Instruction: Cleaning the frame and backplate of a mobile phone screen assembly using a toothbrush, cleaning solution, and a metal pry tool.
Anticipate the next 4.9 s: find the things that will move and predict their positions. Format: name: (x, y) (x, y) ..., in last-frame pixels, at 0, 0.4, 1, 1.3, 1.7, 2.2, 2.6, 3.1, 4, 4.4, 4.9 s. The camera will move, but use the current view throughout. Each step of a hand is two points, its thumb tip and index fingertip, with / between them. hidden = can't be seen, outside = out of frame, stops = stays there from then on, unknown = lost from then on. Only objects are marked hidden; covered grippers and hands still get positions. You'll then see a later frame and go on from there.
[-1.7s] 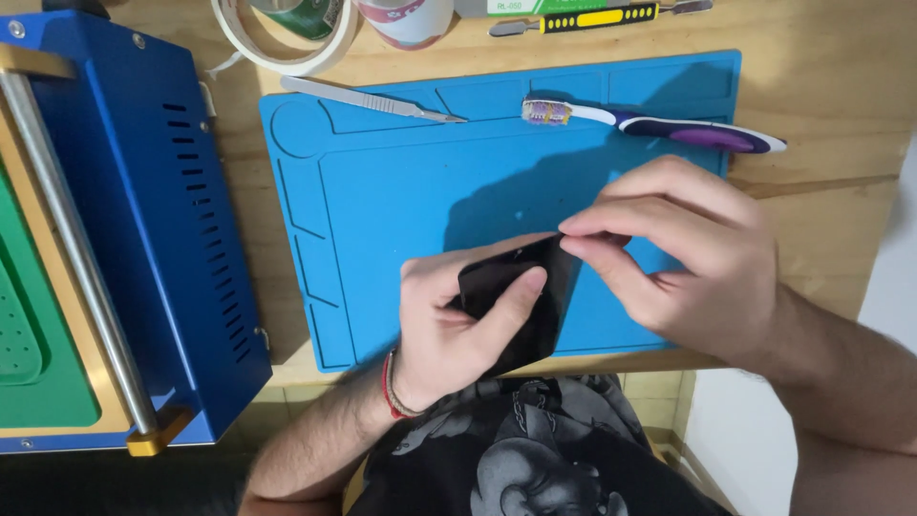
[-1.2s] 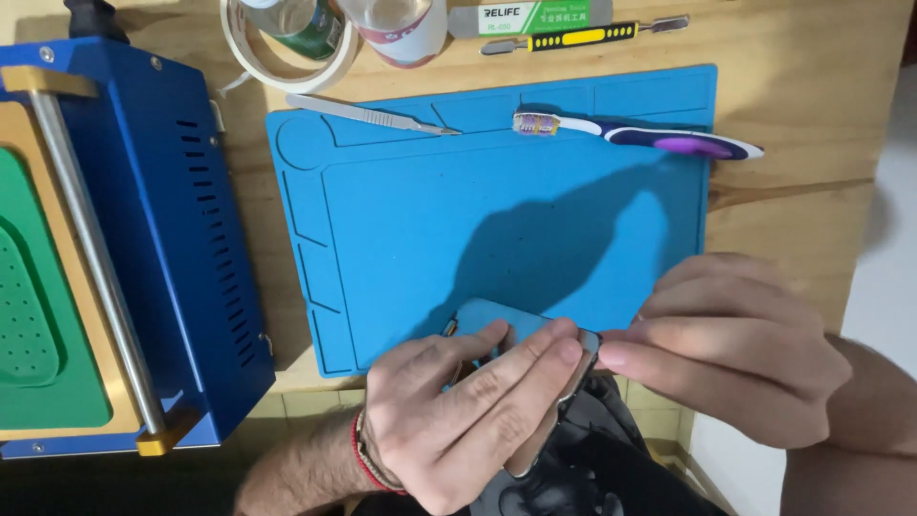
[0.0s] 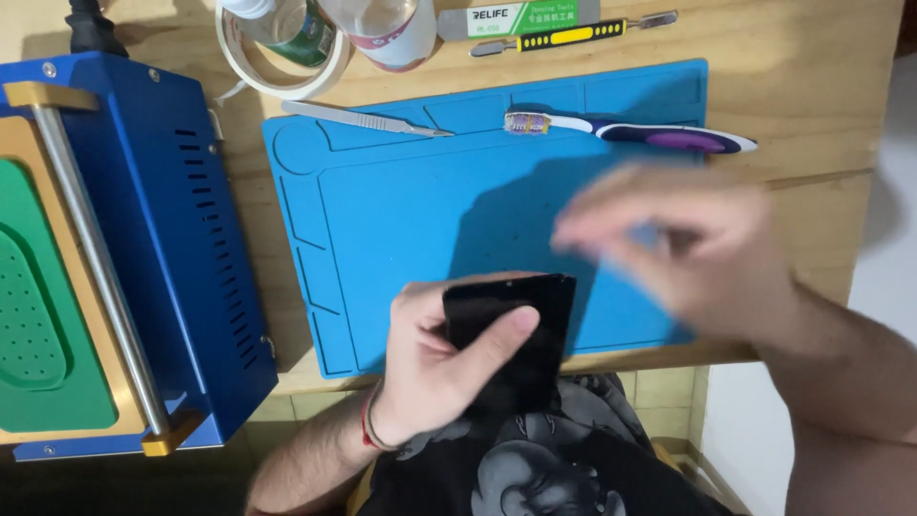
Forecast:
phone screen assembly: (512, 344) (464, 337) (479, 360) (500, 327) (484, 321) (485, 329) (488, 314) (488, 297) (462, 285) (460, 281) (468, 287)
purple and white toothbrush: (632, 133) (636, 123) (609, 228) (654, 210) (628, 122) (624, 137) (631, 212) (666, 145) (714, 83) (628, 129) (641, 124)
left hand: (532, 314)/(534, 303) (479, 297)/(493, 287) (503, 348)/(531, 324) (534, 307)/(561, 281) (510, 300)/(528, 278) (510, 309)/(526, 294) (524, 281)/(535, 266) (523, 265)/(546, 246) (491, 225)/(488, 239) (487, 225)/(474, 230) (504, 242)/(502, 248)
right hand: (581, 237)/(564, 240) (607, 134)/(625, 107) (595, 219)/(579, 232) (628, 197)/(606, 215) (613, 118)/(588, 125) (608, 134)/(584, 136) (624, 213)/(594, 227) (674, 159)/(634, 164) (696, 76)/(669, 75) (619, 123)/(586, 137) (645, 110)/(605, 152)

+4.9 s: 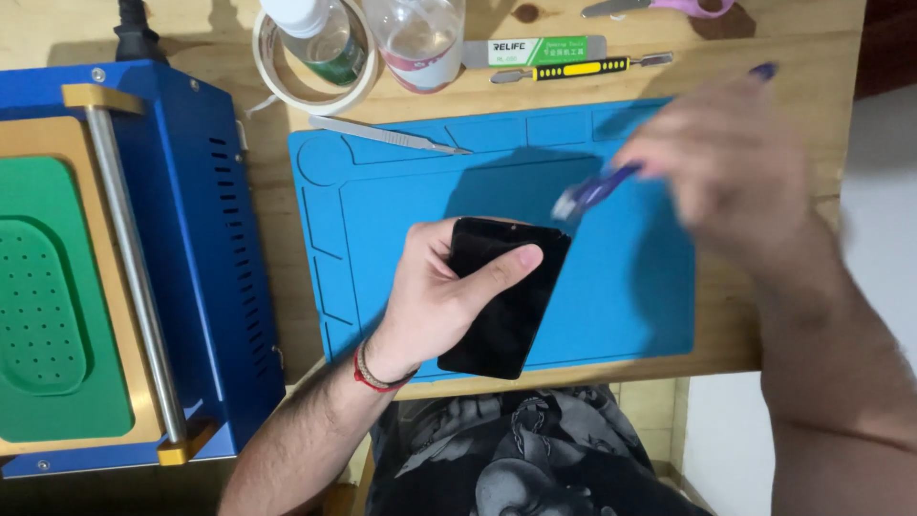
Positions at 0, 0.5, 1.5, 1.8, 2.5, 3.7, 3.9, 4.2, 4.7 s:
phone screen assembly: (499, 297) (500, 302) (501, 304) (497, 305) (506, 309) (508, 311) stops
purple and white toothbrush: (659, 152) (625, 189) (694, 130) (689, 131) (640, 177) (676, 137) (679, 129) (683, 129) (662, 136)
left hand: (534, 254)/(530, 260) (542, 261)/(547, 264) (539, 261)/(495, 294) (529, 263)/(527, 253) (534, 260)/(539, 249) (540, 269)/(546, 251) (537, 274)/(545, 258) (536, 272)/(541, 255) (538, 277)/(547, 263)
right hand: (665, 140)/(622, 176) (617, 183)/(589, 211) (678, 136)/(653, 149) (666, 137)/(643, 148) (652, 165)/(603, 193) (678, 135)/(639, 160) (684, 127)/(626, 161) (676, 122)/(649, 137) (676, 140)/(626, 166)

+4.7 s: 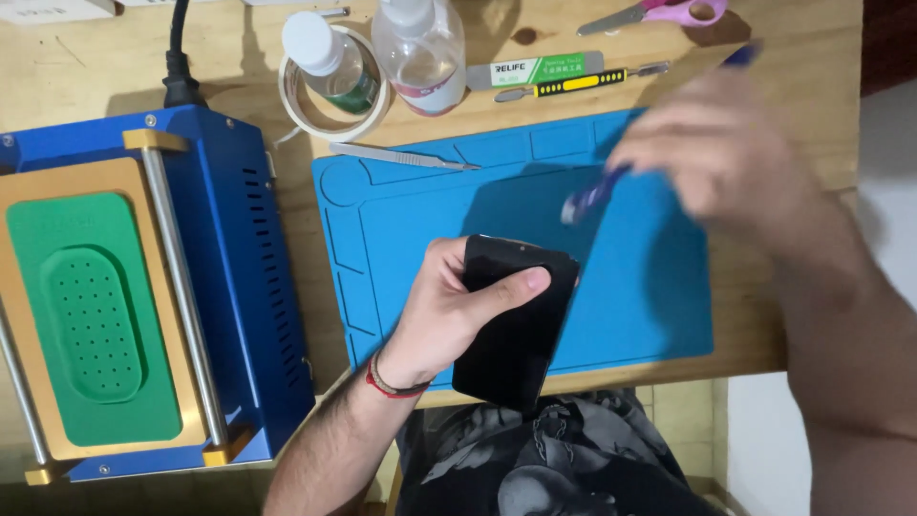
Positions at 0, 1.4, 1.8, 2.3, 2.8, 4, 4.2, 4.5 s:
phone screen assembly: (512, 320) (532, 333) (476, 315) (530, 307) (547, 319) (527, 311) (535, 319) (534, 320)
purple and white toothbrush: (655, 140) (683, 136) (653, 204) (647, 209) (660, 176) (630, 196) (612, 213) (603, 226)
left hand: (542, 280)/(550, 266) (568, 299)/(579, 279) (467, 220)/(548, 259) (561, 283)/(577, 208) (581, 318)/(606, 225) (551, 295)/(554, 195) (564, 302)/(569, 202) (565, 301)/(573, 203)
right hand: (668, 144)/(624, 170) (669, 120)/(641, 140) (620, 215)/(567, 190) (604, 236)/(568, 217) (612, 183)/(620, 174) (589, 191)/(599, 193) (573, 224)/(579, 216) (574, 225)/(574, 227)

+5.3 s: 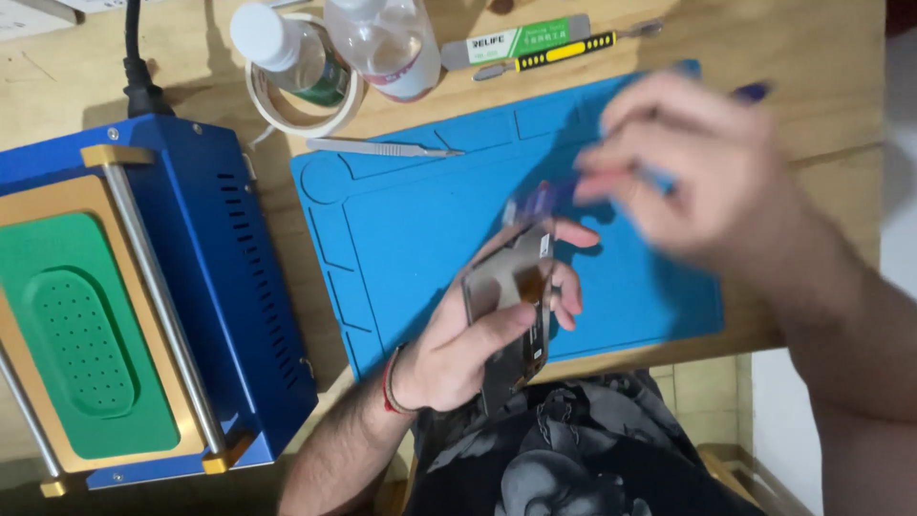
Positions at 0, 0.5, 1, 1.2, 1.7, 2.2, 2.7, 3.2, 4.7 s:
phone screen assembly: (510, 315) (524, 311) (522, 303) (522, 309) (516, 316) (529, 304) (565, 306) (567, 308) (587, 307)
purple and white toothbrush: (632, 161) (671, 226) (660, 275) (620, 301) (728, 176) (659, 203) (681, 180) (685, 188) (706, 177)
left hand: (530, 305)/(581, 247) (553, 290)/(577, 285) (552, 272)/(572, 284) (558, 272)/(510, 311) (542, 277)/(569, 271) (428, 239)/(543, 285) (499, 254)/(513, 250) (508, 259)/(517, 263) (520, 262)/(539, 271)
right hand: (586, 165)/(589, 167) (572, 243)/(562, 250) (571, 244)/(569, 242) (547, 258)/(545, 258) (616, 145)/(607, 129) (564, 230)/(564, 226) (593, 210)/(589, 211) (596, 222)/(592, 219) (620, 220)/(618, 218)

